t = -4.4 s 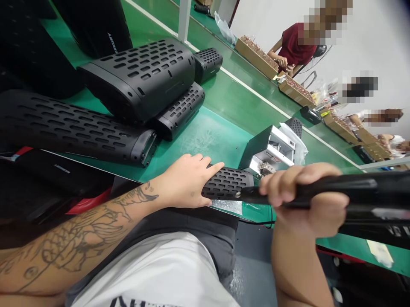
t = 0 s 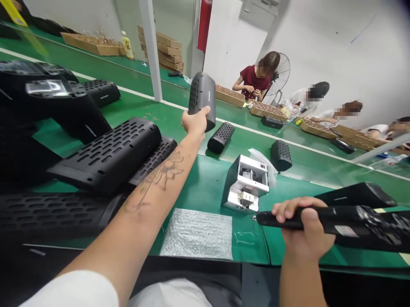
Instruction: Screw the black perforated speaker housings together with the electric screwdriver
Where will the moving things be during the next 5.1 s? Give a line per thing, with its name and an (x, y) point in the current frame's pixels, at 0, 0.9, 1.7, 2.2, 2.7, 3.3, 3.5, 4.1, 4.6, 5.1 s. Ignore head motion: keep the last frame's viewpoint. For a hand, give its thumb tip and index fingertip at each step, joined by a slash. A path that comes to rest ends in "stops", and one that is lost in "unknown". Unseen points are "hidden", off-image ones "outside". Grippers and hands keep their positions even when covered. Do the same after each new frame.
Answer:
black electric screwdriver: (330, 222) (289, 196) (287, 242) (285, 292) (283, 286) (281, 280) (283, 274) (282, 204) (236, 300) (231, 293)
black perforated speaker housing: (202, 100) (195, 242) (192, 242) (193, 240) (194, 240) (193, 240) (192, 240) (191, 240) (185, 246) (182, 247)
left hand: (209, 107)/(200, 106) (167, 252)/(183, 219) (170, 258)/(178, 229) (172, 255)/(179, 223) (172, 256)/(179, 224) (173, 257)/(179, 224) (173, 256)/(179, 223) (177, 259)/(175, 222) stops
right hand: (304, 206)/(300, 205) (282, 188)/(276, 188) unknown

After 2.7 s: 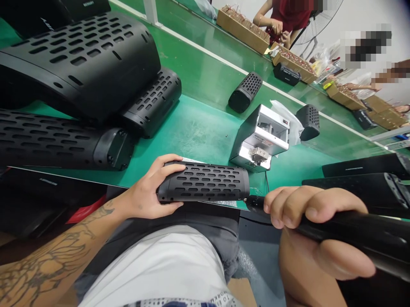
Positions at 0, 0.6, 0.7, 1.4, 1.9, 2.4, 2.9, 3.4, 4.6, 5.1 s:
black electric screwdriver: (337, 228) (333, 221) (338, 215) (327, 148) (296, 236) (281, 227) (269, 220) (319, 138) hidden hidden
black perforated speaker housing: (203, 182) (203, 183) (203, 182) (204, 182) (204, 183) (204, 184) (204, 183) (203, 182) (194, 181) (191, 182)
left hand: (178, 196)/(185, 167) (179, 198)/(185, 167) (179, 197)/(185, 167) (183, 200)/(181, 166) (184, 200)/(183, 165) (185, 201)/(183, 166) (185, 202)/(183, 166) (184, 200)/(182, 165) (188, 204)/(184, 167) (188, 204)/(184, 167)

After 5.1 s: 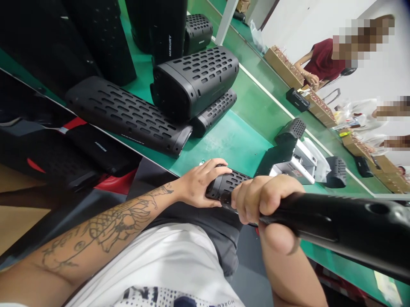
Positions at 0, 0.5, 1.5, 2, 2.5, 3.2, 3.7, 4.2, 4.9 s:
black electric screwdriver: (317, 219) (389, 221) (370, 196) (387, 251) (378, 257) (377, 226) (365, 236) (367, 233) (358, 220)
black perforated speaker housing: (231, 186) (221, 184) (238, 179) (241, 176) (240, 175) (243, 181) stops
left hand: (221, 204)/(231, 172) (210, 204)/(201, 175) (236, 197)/(254, 171) (262, 204)/(266, 200) (259, 205)/(261, 214) (243, 180)/(249, 172) (243, 177)/(248, 170) (243, 178)/(249, 170) (242, 181)/(248, 172)
right hand: outside/(263, 219) outside/(368, 204) (382, 190)/(350, 186) outside outside (405, 247)/(354, 221) (402, 279)/(345, 235) (404, 264)/(346, 224) (359, 246)/(331, 220)

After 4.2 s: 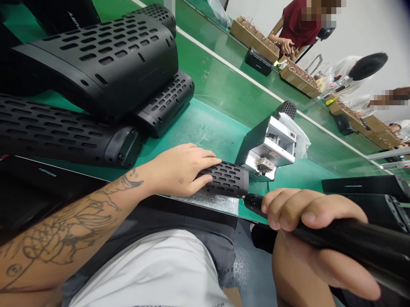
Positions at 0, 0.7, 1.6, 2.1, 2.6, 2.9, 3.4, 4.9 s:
black electric screwdriver: (333, 234) (325, 212) (339, 166) (336, 243) (302, 235) (296, 228) (324, 201) hidden
left hand: (211, 175)/(220, 163) (210, 178)/(220, 166) (209, 175)/(212, 164) (209, 177)/(210, 165) (209, 177)/(210, 168) (209, 177)/(208, 169) (209, 178)/(210, 166) (187, 201)/(186, 165)
right hand: (383, 285)/(309, 221) (326, 252)/(295, 216) (331, 154)/(313, 160) unknown

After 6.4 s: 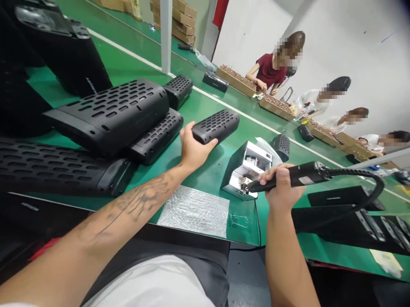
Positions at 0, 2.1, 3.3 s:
black electric screwdriver: (290, 178) outside (292, 244)
black perforated speaker housing: (215, 127) (226, 133) (226, 133)
black perforated speaker housing: (178, 90) (206, 205) (197, 208)
left hand: (212, 141)/(195, 122) (173, 218)/(202, 194) (174, 225)/(179, 188)
right hand: (280, 166)/(275, 177) outside (301, 271)/(284, 244)

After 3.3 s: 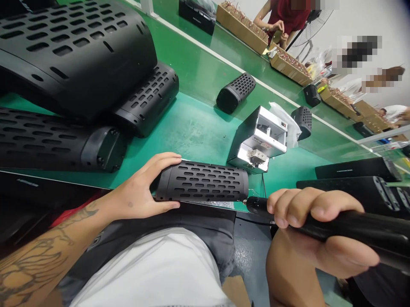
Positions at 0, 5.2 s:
black perforated speaker housing: (202, 182) (149, 208)
left hand: (179, 199)/(180, 161) (178, 236)/(176, 190)

